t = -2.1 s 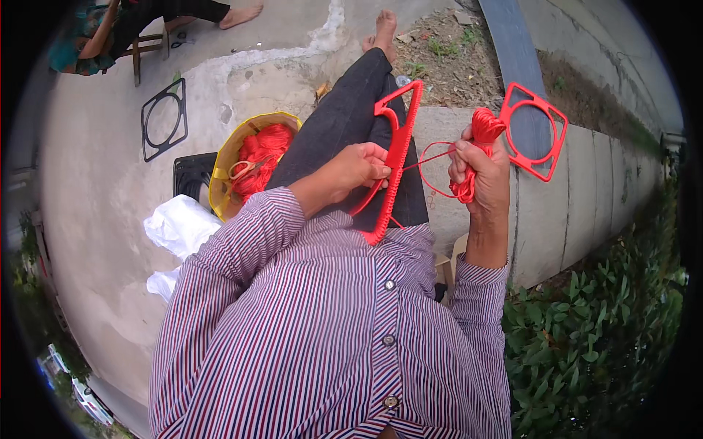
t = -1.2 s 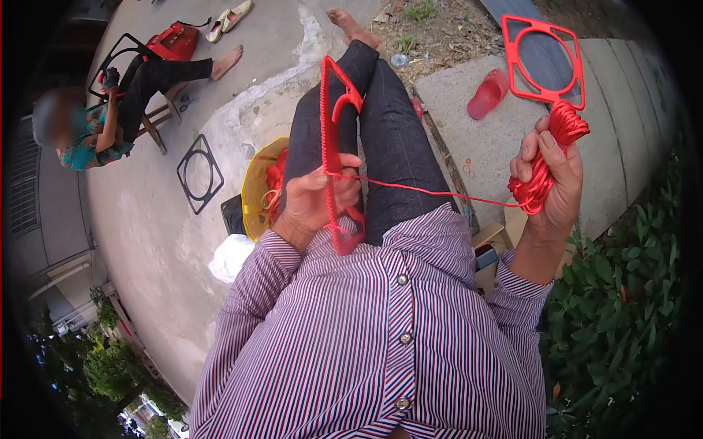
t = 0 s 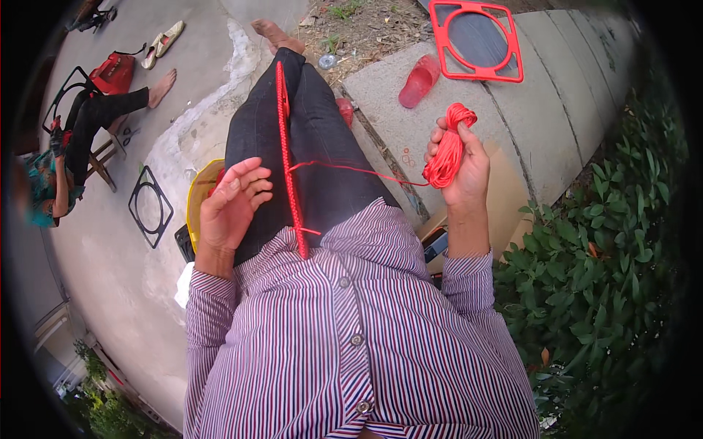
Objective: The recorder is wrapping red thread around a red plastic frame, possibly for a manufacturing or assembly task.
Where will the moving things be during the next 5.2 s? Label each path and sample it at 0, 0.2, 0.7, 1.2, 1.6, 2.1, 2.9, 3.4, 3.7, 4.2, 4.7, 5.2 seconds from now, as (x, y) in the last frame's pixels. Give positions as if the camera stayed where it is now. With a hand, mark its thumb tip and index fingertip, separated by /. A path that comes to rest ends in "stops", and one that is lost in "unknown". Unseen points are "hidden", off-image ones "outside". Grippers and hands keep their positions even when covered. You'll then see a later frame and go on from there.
bundle of red thread: (449, 146) (393, 161) (382, 167) (382, 168) (383, 166) (360, 211) (317, 249) stops
scissors with cream and red handles: (217, 222) (217, 222) (217, 222) (226, 219) (225, 224) (170, 210) (281, 132) (359, 137) (407, 137) (348, 186) (328, 203) (309, 191)
left hand: (235, 180)/(258, 163) (193, 194)/(212, 179) (192, 235)/(198, 227) (226, 219)/(220, 215) (233, 232)/(231, 231) (178, 232)/(179, 227) (265, 163)/(270, 162) (343, 180)/(348, 158) (311, 152)/(304, 135) (293, 205)/(298, 196) (291, 205)/(293, 197) (287, 207)/(295, 194)
right hand: (462, 125)/(442, 122) (396, 140)/(384, 137) (366, 149)/(357, 150) (366, 150)/(358, 149) (368, 149)/(360, 149) (350, 221)/(331, 199) (331, 167)/(334, 132) (354, 168)/(341, 144) (387, 156)/(381, 146) (351, 201)/(350, 204) (334, 215)/(361, 228) (321, 219)/(331, 212)

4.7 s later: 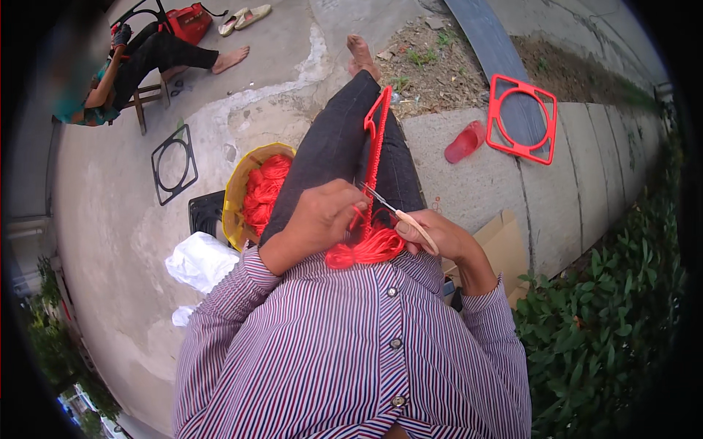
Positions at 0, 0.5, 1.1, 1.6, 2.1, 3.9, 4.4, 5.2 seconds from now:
bundle of red thread: (365, 250) (365, 250) (365, 250) (367, 252) (227, 171) (252, 205) (250, 207) (256, 203)
scissors with cream and red handles: (397, 213) (388, 197) (427, 161) (444, 175) (456, 205) (460, 215) (459, 213) (454, 216)
left hand: (358, 205)/(363, 199) (354, 206)/(368, 197) (371, 221)/(400, 202) (347, 267)/(350, 251) (224, 184)/(228, 178) (258, 212)/(260, 208) (259, 218)/(261, 213) (262, 207)/(263, 204)
right hand: (396, 225)/(406, 245) (381, 225)/(383, 225) (402, 176)/(397, 191) (440, 179)/(428, 192) (451, 202)/(444, 213) (434, 209)/(438, 204) (435, 208)/(437, 204) (433, 202)/(435, 203)

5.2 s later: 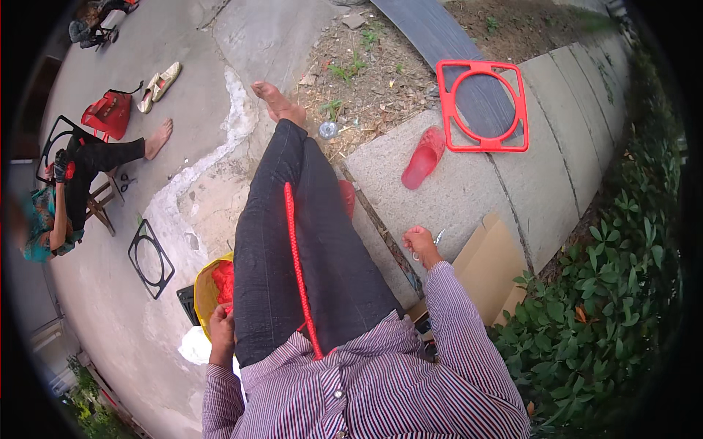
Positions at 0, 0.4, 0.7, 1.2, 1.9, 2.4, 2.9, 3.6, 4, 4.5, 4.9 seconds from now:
red thread-wrapped square frame: (298, 270) (298, 270) (298, 270) (298, 270) (310, 282) (317, 293) (358, 240) (319, 294) (299, 294) (283, 326) (273, 328)
left hand: (234, 307)/(234, 303) (238, 302)/(235, 299) (236, 297)/(225, 288) (262, 305)/(284, 303) (242, 307)/(250, 308) (218, 300)/(220, 295) (216, 291)/(221, 282) (203, 317)/(229, 295) (198, 332)/(220, 326) (120, 336)/(131, 300) (109, 309)/(112, 276)
right hand: (404, 232)/(406, 233) (397, 209)/(400, 208) (334, 256)/(342, 246) (272, 322)/(266, 315) (314, 278)/(317, 244) (335, 310)/(331, 269) (499, 318)/(513, 244) (471, 321)/(464, 256) (435, 282)/(418, 257) (446, 261)/(417, 264) (423, 272)/(397, 275)

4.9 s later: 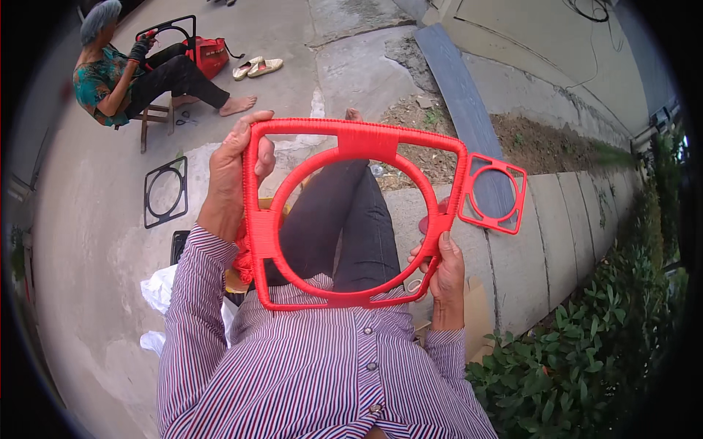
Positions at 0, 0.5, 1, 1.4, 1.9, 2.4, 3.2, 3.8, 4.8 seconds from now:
red thread-wrapped square frame: (354, 219) (347, 218) (357, 225) (364, 229) (341, 196) (340, 184) (364, 197) (376, 197) (400, 188)
left hand: (246, 124)/(272, 112) (236, 133)/(256, 120) (261, 128)/(283, 120) (286, 172)/(301, 177) (255, 159)/(268, 163) (256, 161)/(270, 164) (352, 236)/(356, 207) (338, 222)/(341, 210) (346, 252)/(346, 221)
right hand: (449, 232)/(429, 236) (450, 213)/(431, 206) (469, 153)/(452, 138) (467, 185)/(452, 170) (438, 234)/(411, 228) (408, 245)/(388, 236) (382, 253)/(375, 243) (393, 252)/(386, 240) (407, 251)/(398, 238)

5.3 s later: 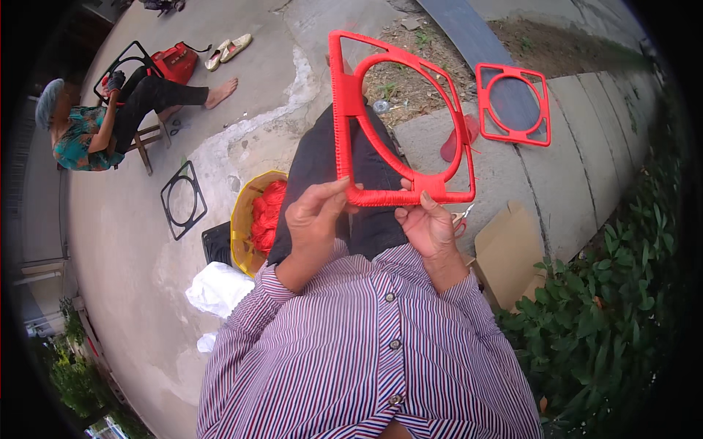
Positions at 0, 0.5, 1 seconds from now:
red thread-wrapped square frame: (406, 119) (500, 156) (523, 104)
left hand: (341, 195)/(345, 182) (251, 198)/(251, 189) (259, 244)/(257, 239)
right hand: (426, 191)/(415, 177) (484, 196)/(484, 185) (453, 169)/(449, 167)

